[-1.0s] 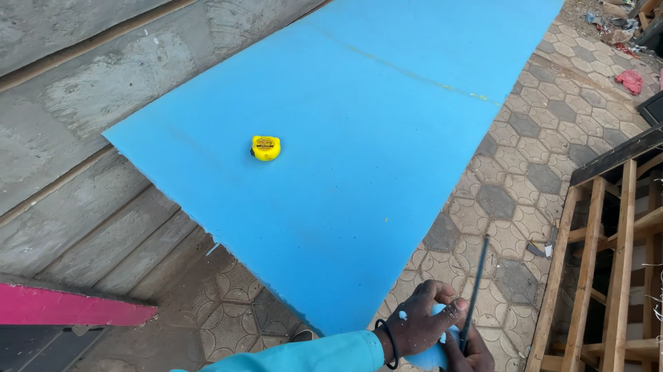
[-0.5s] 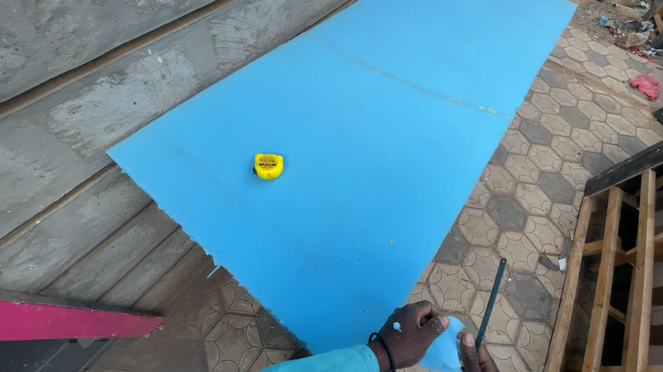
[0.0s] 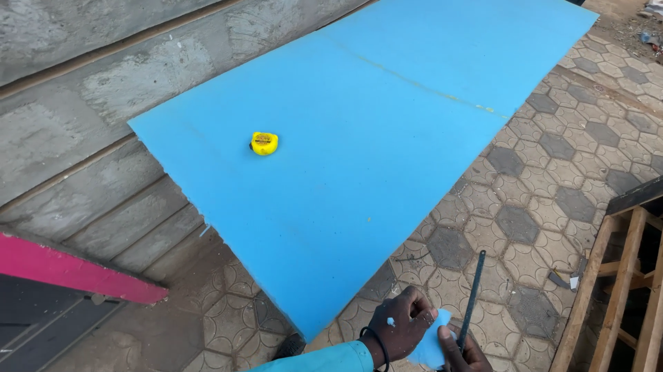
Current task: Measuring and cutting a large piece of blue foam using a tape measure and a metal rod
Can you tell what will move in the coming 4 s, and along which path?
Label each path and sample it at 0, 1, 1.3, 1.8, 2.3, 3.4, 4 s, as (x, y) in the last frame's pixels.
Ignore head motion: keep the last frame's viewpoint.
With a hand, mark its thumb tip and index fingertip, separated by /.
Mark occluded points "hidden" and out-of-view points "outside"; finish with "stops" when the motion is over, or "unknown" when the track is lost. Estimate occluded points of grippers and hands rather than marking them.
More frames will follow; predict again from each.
thin metal hacksaw blade: hidden (512, 349) (462, 311) (446, 315) (454, 315) (454, 285) (475, 217)
small blue foam scrap: (431, 341) outside (445, 365) (431, 360) (424, 353) (434, 316) (446, 246)
left hand: (435, 309)/(422, 315) (475, 363)/(462, 362) (451, 334)/(439, 334) (450, 348)/(434, 341) (441, 337)/(423, 339) (439, 299)/(418, 301) (451, 234)/(442, 234)

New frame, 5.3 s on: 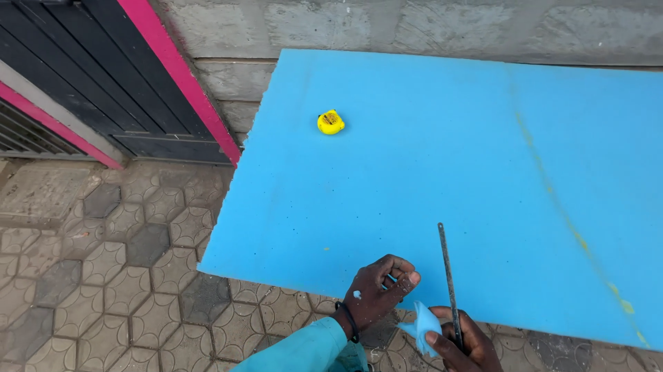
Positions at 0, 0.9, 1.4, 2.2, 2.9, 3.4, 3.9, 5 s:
yellow tape measure: (330, 123) (330, 123) (378, 176) (521, 336) outside outside outside outside
thin metal hacksaw blade: (450, 283) (497, 251) (494, 248) (583, 299) outside outside outside hidden
small blue foam scrap: (423, 328) (374, 104) (339, 126) (540, 330) outside outside hidden hidden
left hand: (414, 281)/(415, 272) (381, 107)/(370, 90) (341, 130)/(339, 121) (540, 366)/(549, 347) outside outside outside outside
right hand: (433, 330)/(430, 306) (464, 271)/(480, 269) (470, 269)/(480, 264) (545, 325)/(546, 331) outside outside outside unknown

